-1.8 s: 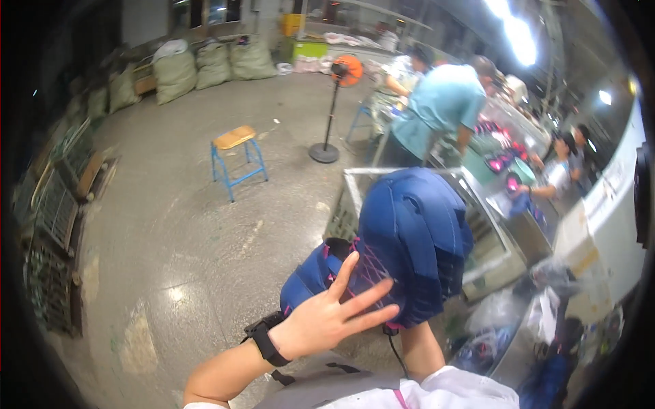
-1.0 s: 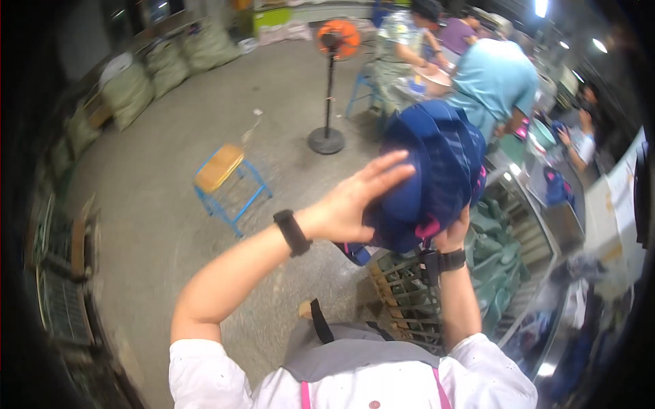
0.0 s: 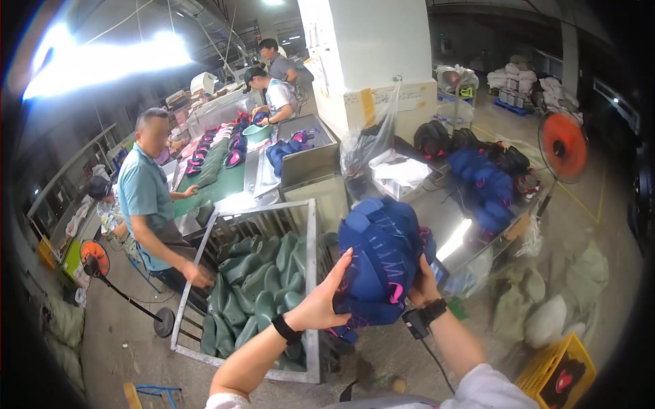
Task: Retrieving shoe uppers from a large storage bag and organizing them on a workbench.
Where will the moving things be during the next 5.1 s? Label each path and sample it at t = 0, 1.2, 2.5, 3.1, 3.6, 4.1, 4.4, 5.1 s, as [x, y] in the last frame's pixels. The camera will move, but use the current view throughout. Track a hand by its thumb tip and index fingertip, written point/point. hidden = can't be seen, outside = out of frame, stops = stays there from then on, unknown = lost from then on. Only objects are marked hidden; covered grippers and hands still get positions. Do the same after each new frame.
stack of blue shoe uppers with pink lining: [381, 261] [292, 163] [300, 142] [293, 141] stops
strung bundle of blue shoe uppers: [481, 188] [481, 188] [481, 188] [481, 188] [481, 188] [495, 187] [494, 190] [490, 194]
left hand: [350, 314]/[352, 253] [293, 177]/[278, 153] [310, 156]/[301, 145] [314, 125]/[310, 114] [450, 154]/[449, 148] [461, 175]/[462, 172] [461, 166]/[462, 166] [462, 172]/[468, 167]
right hand: [424, 254]/[404, 247] [310, 140]/[300, 148] [296, 110]/[295, 106] [453, 184]/[455, 187] [463, 235]/[469, 236] [455, 242]/[461, 244] [468, 236]/[469, 236] [475, 243]/[476, 242]

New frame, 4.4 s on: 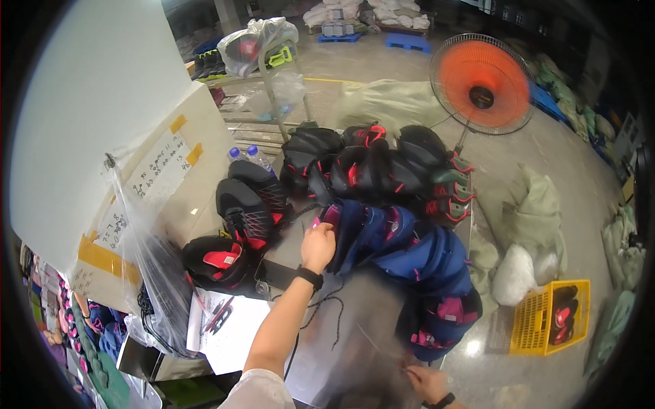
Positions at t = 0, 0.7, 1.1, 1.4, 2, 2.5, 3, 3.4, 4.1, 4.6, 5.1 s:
strung bundle of blue shoe uppers: [411, 256] [406, 258] [408, 256] [421, 279] outside hidden hidden hidden hidden hidden hidden
left hand: [328, 234]/[328, 229] [331, 226]/[336, 205] [311, 197]/[306, 200] [322, 189]/[326, 197] outside unknown
right hand: [409, 374]/[411, 372] [424, 374]/[424, 369] [418, 373]/[420, 370] [493, 350]/[485, 352] [583, 288]/[573, 302] outside unknown

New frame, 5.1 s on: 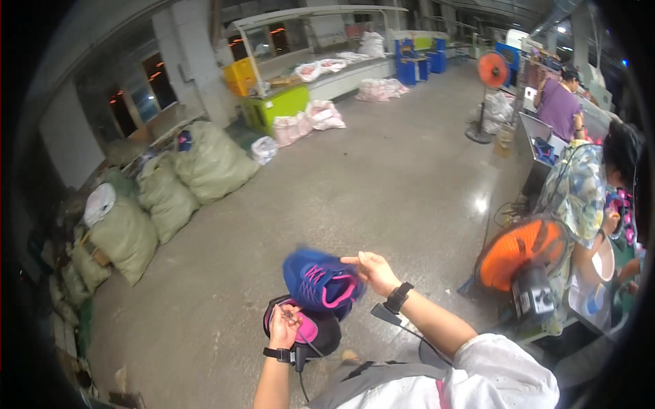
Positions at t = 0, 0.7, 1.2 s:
strung bundle of blue shoe uppers: [315, 297] [370, 201] [459, 112]
left hand: [273, 305]/[289, 310] [318, 197]/[315, 200] [445, 108]/[447, 111]
right hand: [362, 254]/[354, 267] [400, 180]/[399, 187] [495, 111]/[492, 115]

